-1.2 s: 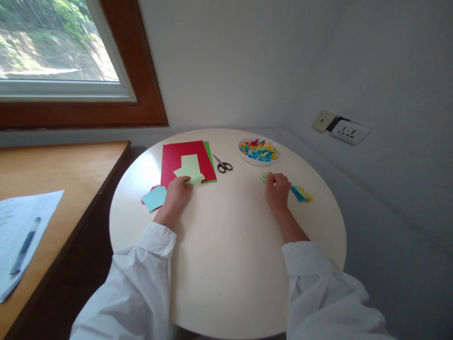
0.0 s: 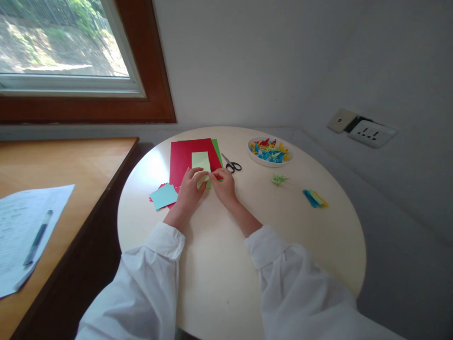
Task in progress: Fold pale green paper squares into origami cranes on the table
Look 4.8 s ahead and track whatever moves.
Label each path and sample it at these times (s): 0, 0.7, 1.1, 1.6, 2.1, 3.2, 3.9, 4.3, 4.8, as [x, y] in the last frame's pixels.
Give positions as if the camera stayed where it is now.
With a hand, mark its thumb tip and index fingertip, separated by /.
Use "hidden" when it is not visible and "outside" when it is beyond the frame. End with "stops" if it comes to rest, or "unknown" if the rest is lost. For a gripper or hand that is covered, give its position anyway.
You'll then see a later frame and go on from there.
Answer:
pale green paper strip: [205, 178] [222, 177] [242, 190] [239, 202] [241, 199] stops
left hand: [205, 181]/[209, 174] [206, 174]/[203, 173] [211, 180]/[212, 178] [242, 217]/[244, 209] [238, 203]/[236, 209] [238, 199]/[233, 206] [238, 199]/[233, 206] [238, 200]/[234, 204] [238, 199]/[242, 199]
right hand: [209, 172]/[210, 178] [234, 181]/[241, 168] [258, 192]/[256, 193] [257, 211]/[253, 214] [256, 205]/[256, 211] [255, 201]/[259, 209] stops

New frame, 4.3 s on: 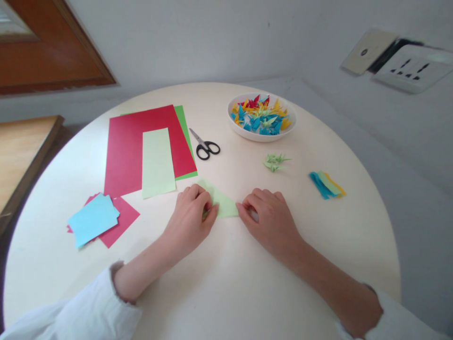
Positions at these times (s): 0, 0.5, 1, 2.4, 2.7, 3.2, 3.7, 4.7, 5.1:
left hand: [215, 205]/[209, 213] [214, 205]/[222, 200] stops
right hand: [241, 203]/[247, 214] [240, 203]/[247, 214] [241, 203]/[247, 214] [248, 208]/[252, 209] [254, 210]/[252, 210] [247, 208]/[247, 207] [242, 214]/[233, 207] [247, 217]/[240, 220] [253, 222]/[237, 222]

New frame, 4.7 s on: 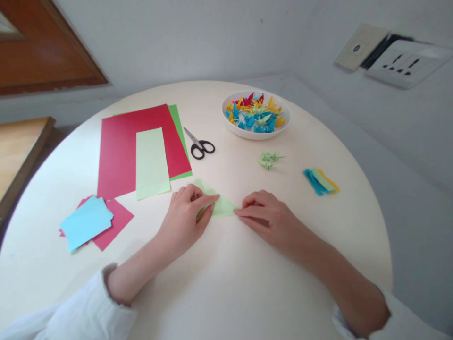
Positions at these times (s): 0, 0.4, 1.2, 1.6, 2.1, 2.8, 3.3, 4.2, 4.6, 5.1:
pale green paper strip: [221, 204] [220, 204] [219, 203] [219, 204] [213, 196] [204, 200] stops
left hand: [209, 205]/[219, 198] [209, 205]/[219, 198] [208, 206]/[218, 198] [206, 204]/[219, 199] [196, 217]/[216, 204] [175, 243]/[196, 222] [198, 253]/[218, 222] [214, 244]/[215, 219] [200, 243]/[200, 224] [225, 254]/[221, 221]
right hand: [242, 215]/[235, 219] [248, 220]/[232, 221] [223, 235]/[218, 219] [216, 244]/[212, 217] [216, 243]/[211, 217] [220, 237]/[213, 218] [222, 233]/[216, 218] [244, 227]/[234, 219] stops

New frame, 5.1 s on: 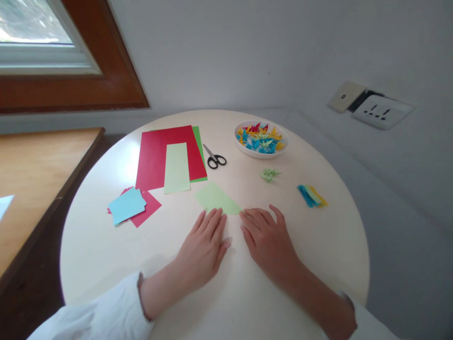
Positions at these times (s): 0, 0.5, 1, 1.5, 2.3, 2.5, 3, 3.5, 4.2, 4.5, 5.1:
pale green paper strip: [216, 199] [215, 198] [216, 199] [219, 198] [218, 192] [217, 194] [222, 210] [227, 222] [225, 206] stops
left hand: [230, 243]/[228, 218] [227, 235]/[226, 212] [226, 233]/[227, 212] [209, 211]/[209, 201] [212, 205]/[212, 200] [207, 205]/[208, 204] [205, 210]/[208, 206] [203, 223]/[216, 220] [216, 210]/[203, 218] [216, 209]/[202, 216] [215, 211]/[207, 214]
right hand: [245, 223]/[239, 216] [237, 227]/[228, 214] [243, 217]/[239, 214] [231, 208]/[234, 198] [228, 212]/[229, 209] [231, 207]/[240, 189] [236, 206]/[235, 208] [239, 225]/[233, 223] [232, 211]/[239, 219] stops

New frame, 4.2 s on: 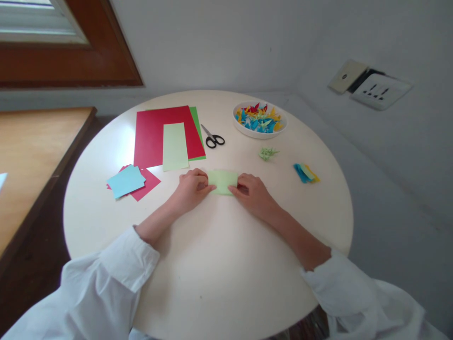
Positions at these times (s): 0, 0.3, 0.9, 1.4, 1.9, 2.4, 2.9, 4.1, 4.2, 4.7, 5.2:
left hand: [214, 186]/[201, 193] [214, 186]/[201, 191] [213, 187]/[206, 189] [213, 187]/[207, 186] [211, 199]/[220, 198] [213, 204]/[220, 199] [211, 207]/[218, 199] [211, 210]/[222, 195] [214, 211]/[224, 195] [217, 209]/[230, 193] [219, 210]/[235, 196]

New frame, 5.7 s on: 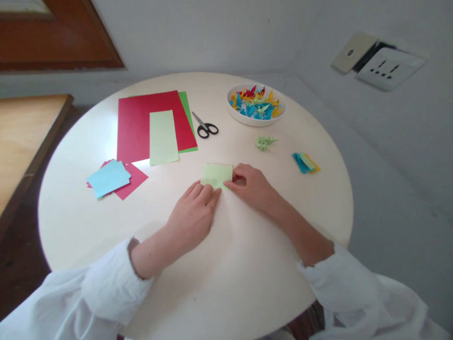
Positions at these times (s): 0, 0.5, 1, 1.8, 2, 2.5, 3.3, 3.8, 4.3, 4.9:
left hand: [210, 205]/[219, 191] [209, 206]/[216, 192] [202, 206]/[207, 192] [209, 207]/[213, 200] [208, 207]/[212, 198] [207, 206]/[211, 198] [211, 185]/[214, 177] [211, 181]/[212, 184] [205, 174]/[206, 174] [200, 169]/[193, 182]
right hand: [227, 182]/[235, 185] [238, 183]/[225, 178] [233, 194]/[219, 193] [226, 198]/[217, 192] [225, 198]/[217, 192] [239, 196]/[228, 193] [229, 191]/[224, 172] [230, 181]/[225, 170] [216, 168]/[214, 173] [216, 161]/[216, 153]

